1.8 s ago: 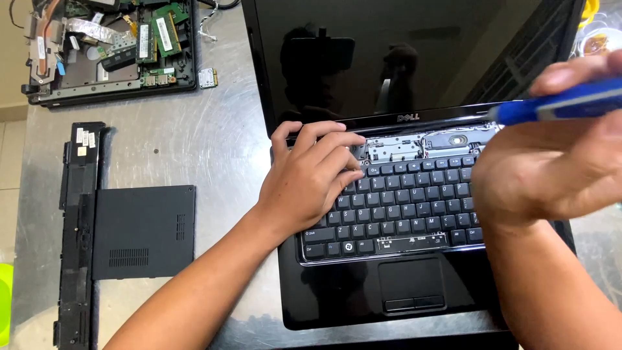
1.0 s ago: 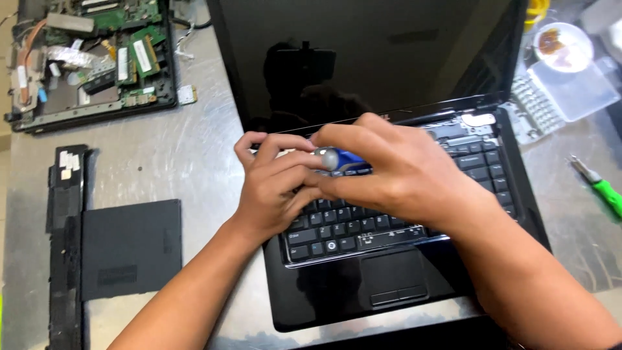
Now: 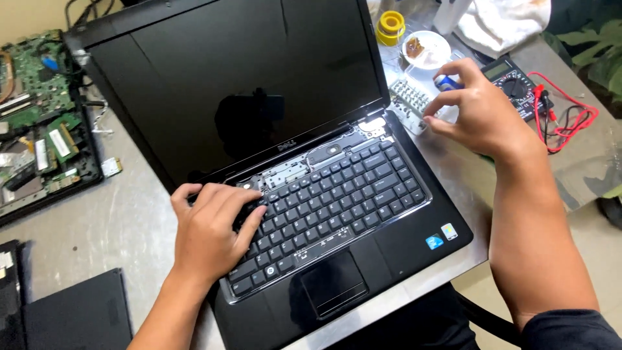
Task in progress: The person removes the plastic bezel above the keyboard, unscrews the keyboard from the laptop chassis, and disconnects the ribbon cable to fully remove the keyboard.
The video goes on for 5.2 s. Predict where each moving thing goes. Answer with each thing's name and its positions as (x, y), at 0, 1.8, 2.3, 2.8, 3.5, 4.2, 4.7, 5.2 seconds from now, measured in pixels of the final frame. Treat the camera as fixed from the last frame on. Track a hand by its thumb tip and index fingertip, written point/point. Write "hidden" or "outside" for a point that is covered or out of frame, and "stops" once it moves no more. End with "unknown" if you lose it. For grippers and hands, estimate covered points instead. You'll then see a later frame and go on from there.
blue-handled screwdriver: (447, 85) (405, 133) (408, 135) (406, 140) (396, 139) (390, 147) (385, 152) (381, 150)
left hand: (263, 206)/(257, 198) (241, 286)/(207, 228) (247, 281)/(218, 216) (245, 292)/(219, 219) (249, 299)/(227, 214) (247, 294)/(233, 215) (240, 292)/(236, 217) (243, 295)/(236, 225)
right hand: (429, 124)/(430, 121) (397, 164)/(395, 136) (400, 174)/(392, 136) (394, 174)/(385, 140) (388, 183)/(384, 140) (401, 216)/(375, 140) (401, 222)/(367, 143) (396, 220)/(372, 145)

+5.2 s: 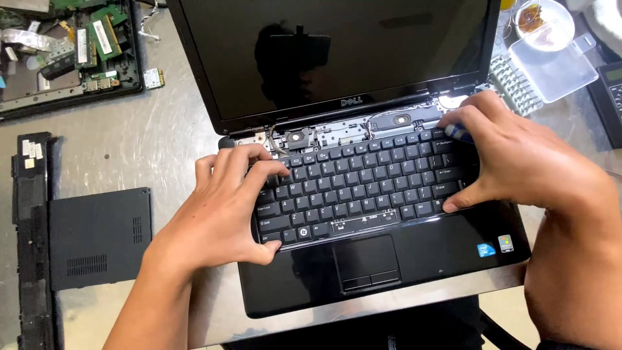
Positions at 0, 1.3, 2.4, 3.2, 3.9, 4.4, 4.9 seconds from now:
blue-handled screwdriver: (459, 133) (465, 132) (506, 119) (621, 114) outside outside (545, 175)
black laptop keyboard: (367, 186) (364, 182) (369, 181) (408, 158) (440, 201) (350, 229) (318, 217)
left hand: (272, 248)/(282, 176) (271, 236)/(271, 178) (260, 181)/(253, 147) (269, 186)/(270, 163) (280, 257)/(278, 269) (248, 266)/(241, 268) (232, 325)/(236, 282)
right hand: (450, 214)/(448, 125) (453, 212)/(443, 117) (471, 132)/(479, 113) (576, 94)/(580, 93) (568, 237)/(614, 233) outside (529, 175)/(531, 141)

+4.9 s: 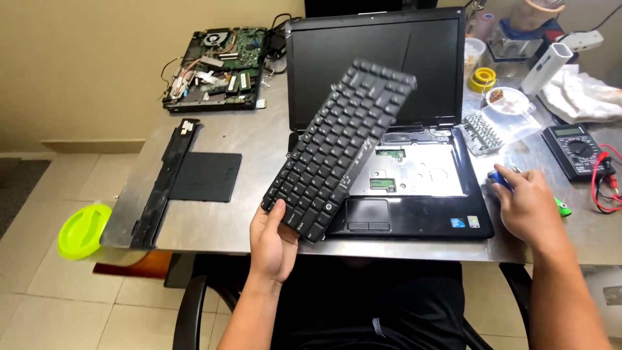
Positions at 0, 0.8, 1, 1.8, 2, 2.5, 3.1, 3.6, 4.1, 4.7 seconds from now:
black laptop keyboard: (340, 151) (378, 189) (386, 188) (417, 200) (369, 141) (279, 143) (256, 153) (228, 166) (228, 172) (233, 168)
left hand: (281, 201)/(287, 187) (288, 192)/(309, 193) (305, 189)/(310, 180) (302, 210)/(299, 211) (267, 221)/(262, 227) (238, 218)/(248, 217) (211, 218)/(219, 217) (206, 217)/(193, 216) (219, 213)/(193, 199) (253, 225)/(210, 193)
right hand: (496, 187)/(498, 165) (465, 169)/(463, 139) (467, 170)/(468, 145) (487, 181)/(510, 159) (419, 197)/(432, 143) (279, 174)/(275, 145) (278, 158)/(275, 144) (254, 170)/(267, 149) (248, 175)/(256, 158) (262, 197)/(263, 168)

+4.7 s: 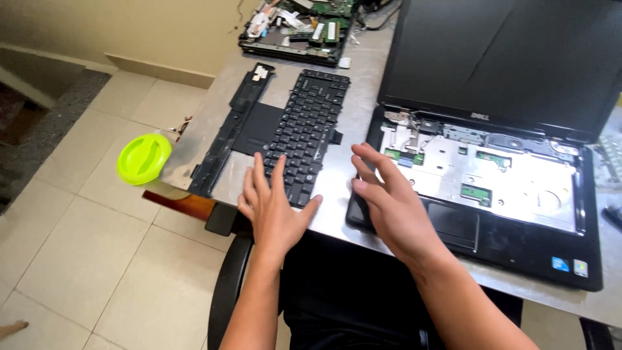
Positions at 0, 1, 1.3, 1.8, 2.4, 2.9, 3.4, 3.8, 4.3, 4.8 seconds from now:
display ribbon cable with blue tab: (409, 148) (409, 148) (409, 148) (415, 144) (411, 149) (413, 147) (410, 147) (414, 146) (428, 135) (387, 136)
left hand: (319, 203)/(281, 158) (421, 187)/(415, 160) (406, 171)/(409, 157) (395, 152)/(403, 162) (399, 154)/(403, 159) (407, 153)/(405, 157) (389, 148)/(395, 153) (403, 151)/(409, 151) (428, 145)/(431, 143) (373, 137)/(380, 130)
right hand: (354, 184)/(354, 147) (535, 234)/(541, 200) (533, 235)/(542, 204) (533, 237)/(541, 206) stops

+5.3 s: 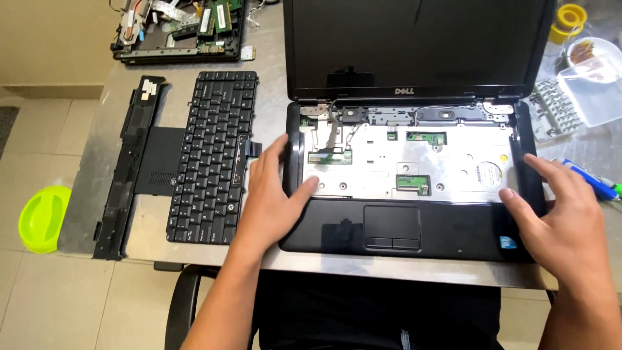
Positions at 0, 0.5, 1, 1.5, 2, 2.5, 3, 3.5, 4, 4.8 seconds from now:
left hand: (314, 180)/(286, 137) (311, 188)/(304, 143) (317, 185)/(309, 150) (363, 203)/(345, 174) (361, 206)/(345, 163) (333, 199)/(306, 152) (334, 202)/(320, 161) (283, 86)/(245, 53) (293, 28)/(299, 34) (293, 44)/(289, 13)
right hand: (507, 194)/(529, 158) (512, 182)/(517, 162) (462, 193)/(473, 164) (457, 212)/(452, 194) (518, 197)/(547, 167) (520, 198)/(535, 180) (521, 197)/(528, 184) (522, 197)/(528, 177) (515, 198)/(521, 177) (554, 192)/(566, 167)

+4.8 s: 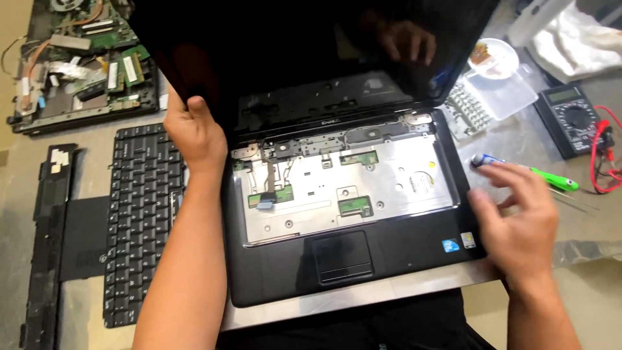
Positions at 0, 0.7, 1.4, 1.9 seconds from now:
blue-handled screwdriver: (491, 162) (590, 97) (505, 36) (499, 40)
left hand: (194, 102)/(190, 66) (199, 85)/(197, 74) (419, 168)/(411, 140) (421, 167)/(413, 131)
right hand: (477, 191)/(481, 168) (584, 108)/(599, 91) (502, 49)/(555, 1) (502, 46)/(539, 3)

